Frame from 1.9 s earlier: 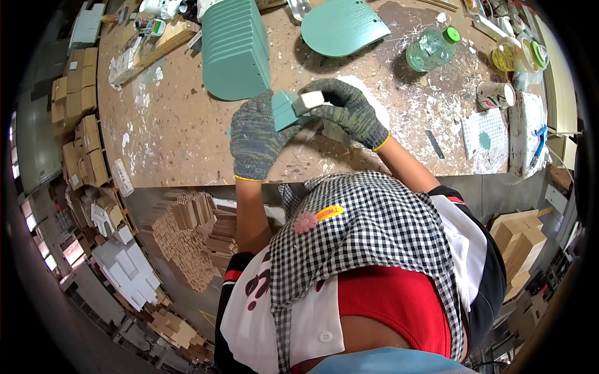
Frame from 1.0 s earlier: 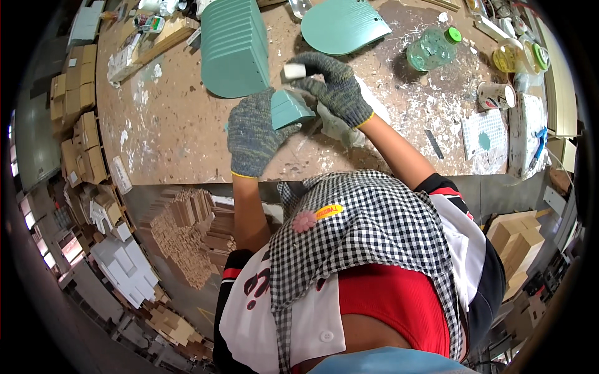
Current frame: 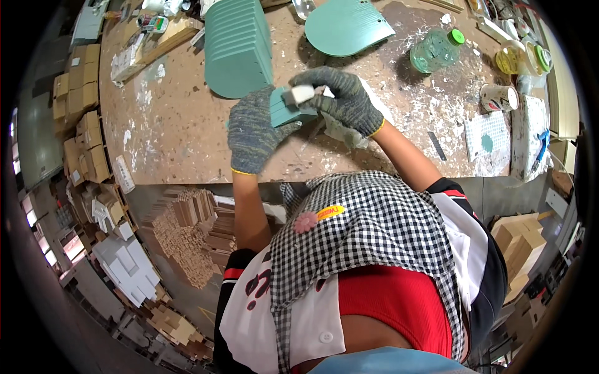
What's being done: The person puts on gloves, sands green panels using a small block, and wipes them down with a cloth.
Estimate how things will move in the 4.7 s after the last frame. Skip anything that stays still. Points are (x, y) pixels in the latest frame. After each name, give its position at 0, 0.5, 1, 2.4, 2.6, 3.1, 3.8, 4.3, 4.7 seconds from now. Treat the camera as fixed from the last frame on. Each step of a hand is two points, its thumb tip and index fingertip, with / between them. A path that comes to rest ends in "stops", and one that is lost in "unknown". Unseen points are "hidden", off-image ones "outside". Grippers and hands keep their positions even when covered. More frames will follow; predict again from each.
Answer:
small stack of green panels: (285, 108) (284, 108) (284, 106) (265, 109) (274, 102) (288, 109) (296, 114) stops
small sanding block: (299, 95) (300, 90) (310, 86) (296, 62) (300, 61) (314, 63) (306, 76) (309, 83) (308, 82)
left hand: (295, 125)/(271, 89) (295, 123)/(268, 89) (290, 122)/(267, 89) (278, 131)/(232, 101) (285, 123)/(246, 95) (288, 131)/(257, 103) (302, 131)/(281, 94) (300, 131)/(276, 95) (298, 135)/(271, 96)
right hand: (307, 100)/(299, 79) (307, 102)/(300, 80) (315, 100)/(310, 77) (298, 67)/(300, 57) (303, 63)/(305, 55) (315, 64)/(316, 58) (315, 75)/(307, 66) (314, 88)/(312, 75) (311, 88)/(310, 69)

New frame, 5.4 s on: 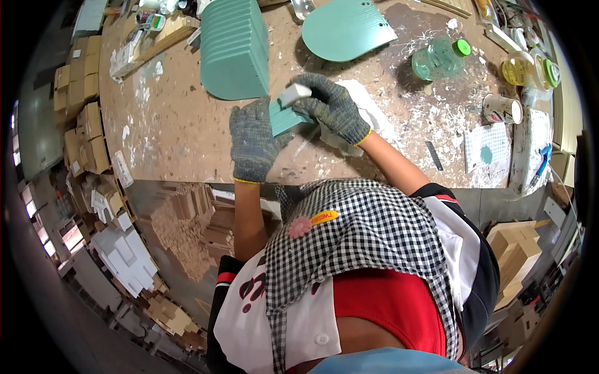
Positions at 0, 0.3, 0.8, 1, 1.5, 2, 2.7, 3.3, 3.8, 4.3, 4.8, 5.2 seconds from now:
small stack of green panels: (285, 119) (285, 118) (284, 114) (281, 113) (283, 113) (282, 115) (277, 119) (275, 123) (280, 115) (269, 126) (284, 111) (279, 110)
small sanding block: (294, 94) (297, 93) (302, 89) (303, 104) (316, 106) (300, 96) (429, 125) (488, 149) stops
white cloth: (366, 112) (366, 112) (366, 112) (366, 112) (366, 112) (366, 112) (366, 112) (366, 112) (357, 112) (287, 94) (494, 59) (457, 42)
left hand: (290, 139)/(266, 99) (288, 139)/(266, 101) (288, 136)/(263, 98) (290, 135)/(263, 97) (289, 134)/(264, 98) (287, 134)/(265, 99) (275, 132)/(252, 96) (270, 146)/(245, 114) (284, 140)/(252, 121) (284, 132)/(257, 121) stops
right hand: (299, 103)/(295, 80) (302, 100)/(299, 79) (306, 102)/(304, 80) (309, 115)/(304, 90) (317, 117)/(314, 94) (305, 104)/(303, 80) (450, 110)/(458, 99) (385, 101)/(381, 81) (333, 123)/(332, 99) (280, 121)/(272, 103) (451, 50)/(464, 31) (442, 44)/(461, 29)

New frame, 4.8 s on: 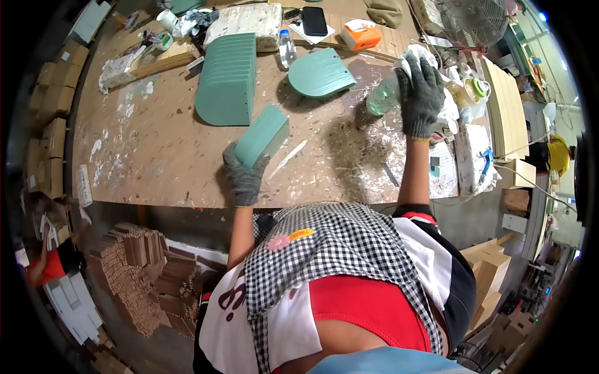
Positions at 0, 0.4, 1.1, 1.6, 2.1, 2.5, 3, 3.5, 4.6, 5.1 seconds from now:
small stack of green panels: (263, 137) (259, 136) (263, 133) (264, 134) (262, 154) (252, 149) hidden hidden (268, 133) (254, 145)
white cloth: (426, 75) (401, 77) (407, 108) (413, 91) (274, 121) (273, 114) (260, 106) (282, 116) (273, 93) (300, 83)
green plastic bottle with green cap: (385, 95) (380, 97) (443, 94) (384, 109) (392, 106) stops
left hand: (267, 158)/(237, 144) (263, 156)/(235, 146) (270, 150)/(241, 140) (268, 155)/(242, 143) (263, 152)/(249, 141) (270, 150)/(251, 141) (271, 152)/(251, 140) (269, 149)/(268, 138) (279, 151)/(247, 142) (264, 162)/(233, 145)
right hand: (396, 76)/(405, 63) (390, 81)/(404, 68) (433, 101)/(425, 97) (405, 94)/(415, 87) (266, 151)/(260, 127) (252, 148)/(246, 125) (246, 152)/(237, 137) (245, 159)/(240, 140) (254, 101)/(257, 91) (315, 50)/(315, 45)

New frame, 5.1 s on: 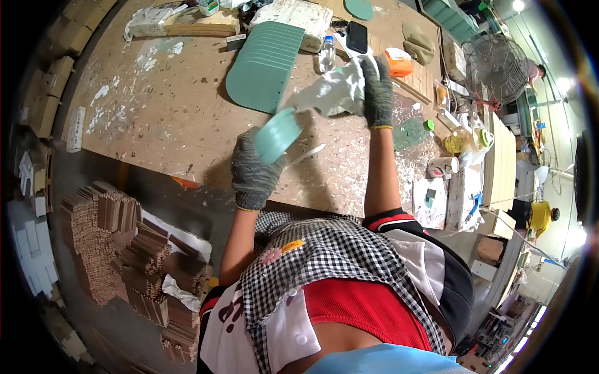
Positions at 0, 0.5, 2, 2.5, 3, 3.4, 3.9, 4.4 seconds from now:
small stack of green panels: (278, 136) (286, 145) (274, 144) (270, 143) (276, 141) (278, 141) (273, 139) (280, 138)
white cloth: (337, 90) (323, 118) (293, 110) (302, 114) (308, 119) (316, 125) (310, 125) (352, 170)
left hand: (284, 154)/(257, 130) (287, 162)/(272, 133) (283, 157)/(261, 138) (284, 156)/(260, 138) (284, 158)/(263, 138) (285, 158)/(271, 136) (280, 154)/(259, 132) (280, 152)/(259, 124)
right hand: (362, 65)/(361, 59) (319, 115)/(321, 101) (289, 127)/(286, 120) (295, 142)/(295, 127) (308, 141)/(306, 130) (309, 145)/(308, 133) (307, 138)/(302, 130) (363, 165)/(357, 149)

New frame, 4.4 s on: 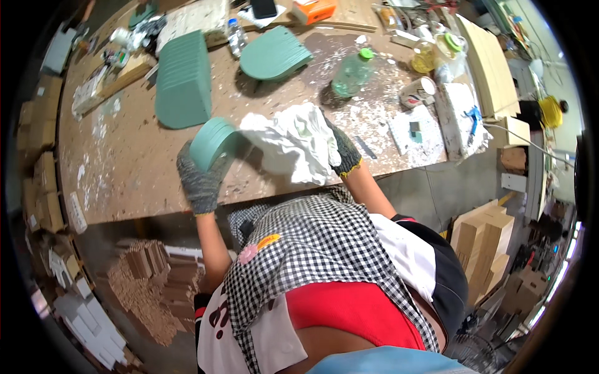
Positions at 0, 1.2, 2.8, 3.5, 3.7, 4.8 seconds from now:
small stack of green panels: (217, 144) (218, 150) (217, 152) (225, 170) (231, 162) (249, 151)
white cloth: (298, 142) (426, 69) (393, 61) (404, 92) (291, 119) (304, 129)
green plastic bottle with green cap: (353, 74) (353, 74) (351, 77) (352, 58) stops
left hand: (224, 157)/(192, 142) (222, 160)/(195, 137) (223, 164)/(191, 145) (237, 193)/(204, 194) (249, 184)/(214, 189) (237, 166)/(232, 135)
right hand: (306, 133)/(295, 119) (423, 60)/(436, 49) (381, 58)/(391, 51) (410, 87)/(415, 70) (283, 126)/(285, 105) (309, 118)/(318, 100)

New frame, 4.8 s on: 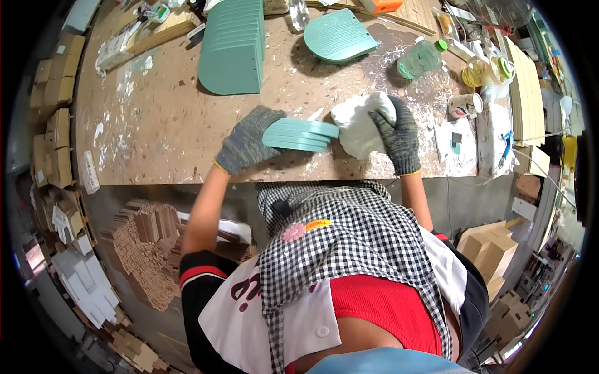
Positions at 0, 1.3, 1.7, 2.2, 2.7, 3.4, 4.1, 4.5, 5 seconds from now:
small stack of green panels: (299, 136) (286, 117) (286, 156) (297, 139) (307, 124) (305, 120) (300, 131) (302, 139) (281, 129)
white cloth: (362, 123) (327, 120) (314, 102) (316, 97) (322, 86) (330, 89) (341, 84) (336, 89) (377, 99)
left hand: (284, 149)/(284, 115) (290, 152)/(270, 136) (307, 147)/(281, 134) (316, 146)/(294, 125) (320, 139)/(292, 124) (315, 139)/(285, 124) (311, 157)/(280, 138) (308, 160)/(288, 149) (261, 139)/(256, 125)
right hand: (370, 114)/(382, 97) (287, 152)/(286, 128) (290, 143)/(283, 121) (297, 123)/(294, 106) (315, 91)/(316, 86) (313, 101)/(318, 98) (338, 84)/(336, 75) (327, 101)/(327, 102) (364, 127)/(367, 118)

